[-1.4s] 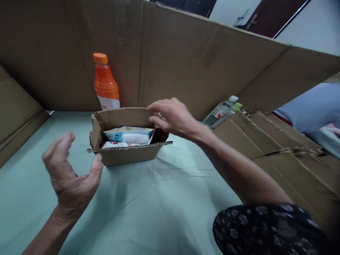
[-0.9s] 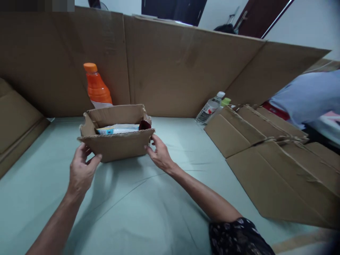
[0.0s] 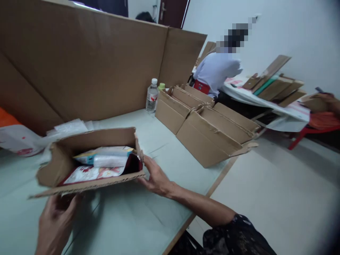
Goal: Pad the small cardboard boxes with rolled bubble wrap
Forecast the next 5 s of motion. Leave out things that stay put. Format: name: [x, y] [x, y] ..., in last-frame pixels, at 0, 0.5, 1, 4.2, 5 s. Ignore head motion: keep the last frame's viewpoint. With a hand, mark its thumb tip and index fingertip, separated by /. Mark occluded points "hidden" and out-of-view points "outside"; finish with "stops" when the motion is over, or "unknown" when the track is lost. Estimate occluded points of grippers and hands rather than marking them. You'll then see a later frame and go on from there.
small cardboard box with blue and white packets: [91, 163] [160, 120] [161, 114] stops
bubble wrap strip: hidden hidden hidden [113, 179] [106, 220]
left hand: [91, 184]/[84, 179] [156, 135]/[147, 124] [161, 156]/[159, 144] outside outside
right hand: [135, 179]/[136, 156] [169, 150]/[170, 135] [170, 149]/[168, 139] [120, 176]/[120, 162] [111, 191]/[105, 187]

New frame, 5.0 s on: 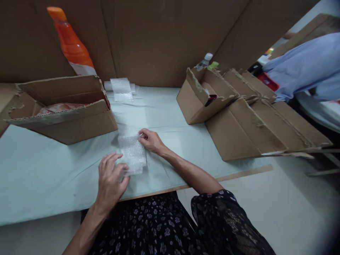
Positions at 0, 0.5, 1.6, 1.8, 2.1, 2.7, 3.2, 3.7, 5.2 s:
bubble wrap strip: [132, 154] [132, 151] [132, 159] [131, 159] [131, 159] [130, 151] [127, 156] [125, 161] [64, 69]
left hand: [124, 169]/[127, 168] [129, 175]/[134, 175] [123, 157]/[127, 150] [126, 148]/[130, 144] [126, 151]/[130, 146] [124, 163]/[123, 152] [120, 172]/[123, 163] [121, 173]/[124, 162] [63, 135]/[64, 127]
right hand: [140, 138]/[136, 134] [141, 156]/[135, 155] [131, 136]/[129, 135] [136, 182]/[130, 181] [150, 191]/[143, 182] [143, 159]/[139, 155] [137, 165]/[132, 163] [134, 168]/[128, 167] [80, 74]/[77, 71]

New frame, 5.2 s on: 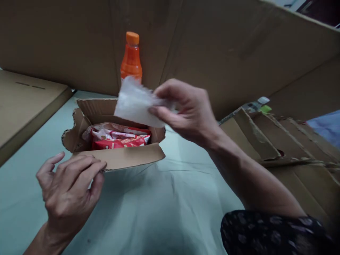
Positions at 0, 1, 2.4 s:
small cardboard box with red packets: [117, 136] [117, 136] [221, 201]
bubble wrap strip: [139, 105] [131, 135] [131, 135]
left hand: [99, 168]/[106, 164] [88, 168]/[52, 143] [200, 211]/[194, 198]
right hand: [151, 111]/[149, 107] [172, 133]/[163, 129] outside/[270, 248]

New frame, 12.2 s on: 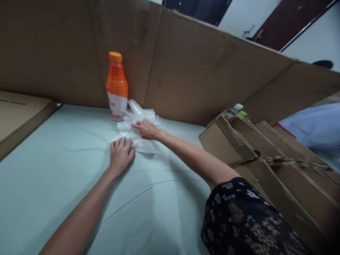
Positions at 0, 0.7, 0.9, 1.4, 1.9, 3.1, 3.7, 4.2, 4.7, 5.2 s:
small cardboard box with red packets: [258, 186] [258, 186] [258, 186] [258, 186] [258, 186] [167, 215] [141, 181] [165, 153] stops
bubble wrap sheet: [144, 147] [143, 156] [131, 121] [133, 124] [137, 119] [137, 119] [137, 119] [137, 119] [134, 115] [124, 148]
left hand: [132, 149]/[133, 143] [117, 142]/[119, 138] [118, 141]/[120, 138] [120, 143]/[121, 138] [130, 149]/[131, 145] [100, 233]/[92, 202] [117, 211]/[107, 186] [131, 176]/[134, 158] [121, 120]/[125, 117] unknown
right hand: [141, 133]/[132, 128] [143, 156]/[142, 157] [151, 118]/[149, 118] [136, 119]/[134, 115] [141, 136]/[139, 128] outside [196, 203]/[178, 182] [195, 170]/[184, 159] [190, 169]/[178, 167] [191, 167]/[179, 162]

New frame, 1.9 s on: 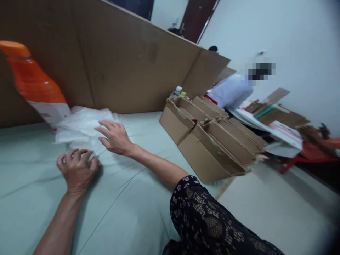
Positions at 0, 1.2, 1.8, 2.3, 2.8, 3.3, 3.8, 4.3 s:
small cardboard box with red packets: [205, 152] [150, 221] [114, 186] [129, 147] [130, 147] [125, 149] stops
bubble wrap sheet: [85, 126] [85, 126] [85, 126] [85, 126] [84, 120] [78, 159] outside [151, 221]
left hand: [95, 157]/[95, 153] outside/[51, 238] [94, 226]/[75, 209] [101, 184]/[100, 165] [69, 129]/[75, 124] unknown
right hand: [102, 139]/[97, 132] [177, 244]/[164, 228] [163, 177]/[148, 167] [161, 150]/[152, 145] [158, 152]/[149, 154] [157, 150]/[149, 149] [159, 157]/[152, 150] [162, 214]/[150, 205]

